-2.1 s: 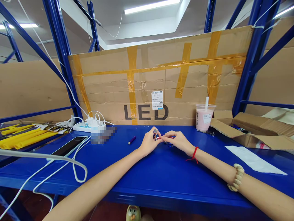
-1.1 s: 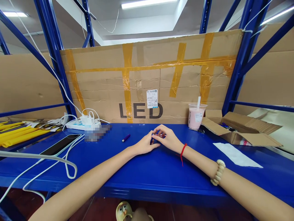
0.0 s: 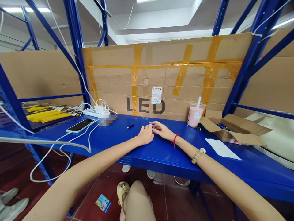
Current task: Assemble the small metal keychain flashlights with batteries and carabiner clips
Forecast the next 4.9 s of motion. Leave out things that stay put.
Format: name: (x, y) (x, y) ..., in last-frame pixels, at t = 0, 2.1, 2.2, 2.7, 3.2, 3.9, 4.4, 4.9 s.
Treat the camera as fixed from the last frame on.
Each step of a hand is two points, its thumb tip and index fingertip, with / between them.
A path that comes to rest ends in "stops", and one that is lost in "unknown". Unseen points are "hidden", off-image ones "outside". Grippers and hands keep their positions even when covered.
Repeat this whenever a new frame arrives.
left hand: (153, 134)/(153, 129) (130, 165)/(133, 160) (146, 155)/(152, 150) (157, 127)/(155, 128) (151, 122)/(152, 122) (154, 125)/(154, 125) stops
right hand: (152, 129)/(149, 124) (150, 126)/(150, 127) (151, 125)/(151, 126) (154, 122)/(155, 122) (155, 129)/(156, 127) (155, 129)/(157, 130) (154, 128)/(156, 126) (155, 124)/(159, 124)

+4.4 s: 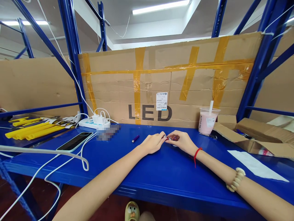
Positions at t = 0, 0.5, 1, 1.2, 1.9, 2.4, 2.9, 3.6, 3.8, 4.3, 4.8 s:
small blue metal flashlight: (164, 137) (165, 137) (166, 135) (167, 135) (167, 136) (168, 136) (167, 138) (170, 146) (169, 145) (168, 141) (166, 134)
left hand: (166, 138)/(165, 140) (166, 137)/(165, 139) (166, 138)/(164, 139) (166, 138)/(165, 138) (165, 137)/(165, 137) (166, 139)/(167, 138) (167, 139)/(167, 140) (168, 147)/(169, 148) (167, 146)/(169, 146) (167, 143)/(171, 140) (165, 137)/(166, 135)
right hand: (166, 141)/(167, 139) (168, 136)/(172, 136) (168, 136)/(167, 135) (169, 134)/(166, 132) (167, 137)/(168, 133) (169, 135)/(166, 135) (169, 137)/(168, 136) (170, 148)/(172, 151) (169, 146)/(170, 152) (168, 142)/(170, 149) (169, 137)/(169, 134)

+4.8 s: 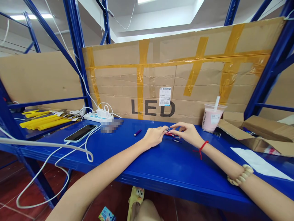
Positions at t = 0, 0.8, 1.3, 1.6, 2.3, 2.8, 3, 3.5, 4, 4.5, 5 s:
left hand: (166, 131)/(168, 130) (168, 133)/(169, 134) (167, 135)/(169, 134) (168, 136)/(169, 136) (166, 134)/(169, 133) (165, 131)/(168, 130) (166, 132)/(168, 131) (166, 134)/(166, 135) stops
right hand: (170, 132)/(171, 129) (172, 131)/(171, 133) (171, 133)/(172, 135) (170, 136)/(173, 139) (168, 134)/(171, 138) (169, 133)/(170, 131) (170, 132)/(170, 132) (168, 134)/(168, 133) stops

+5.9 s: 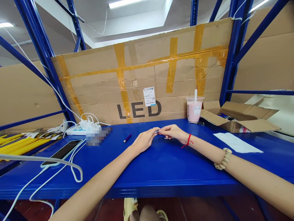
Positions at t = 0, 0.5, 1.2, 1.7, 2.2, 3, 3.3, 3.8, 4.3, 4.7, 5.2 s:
left hand: (156, 134)/(161, 130) (154, 130)/(157, 127) (156, 135)/(158, 130) (161, 138)/(161, 131) (161, 139)/(161, 132) (156, 131)/(158, 132) (154, 130)/(156, 130) (157, 134)/(158, 134) stops
right hand: (158, 131)/(158, 133) (155, 127)/(157, 134) (152, 132)/(147, 135) (150, 137)/(145, 142) (149, 143)/(145, 139) (157, 127)/(156, 126) (155, 131)/(153, 129) (157, 129)/(155, 128) stops

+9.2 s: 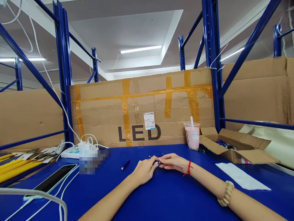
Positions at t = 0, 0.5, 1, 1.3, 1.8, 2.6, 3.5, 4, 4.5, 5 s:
small blue metal flashlight: (157, 162) (156, 161) (157, 158) (153, 154) (156, 158) (158, 157) (159, 164) (158, 161) (156, 157) (158, 160)
left hand: (157, 163)/(159, 162) (158, 162)/(159, 161) (157, 160)/(159, 158) (154, 156)/(156, 154) (157, 160)/(158, 156) (157, 159)/(160, 159) (159, 166)/(165, 165) (158, 163)/(164, 160) (155, 158)/(159, 158) (158, 161)/(161, 162)
right hand: (158, 160)/(157, 160) (157, 159)/(156, 160) (159, 155)/(157, 153) (160, 151)/(159, 150) (159, 153)/(158, 152) (159, 156)/(158, 157) (159, 164)/(163, 170) (157, 162)/(161, 169) (159, 158)/(160, 155) (160, 158)/(160, 159)

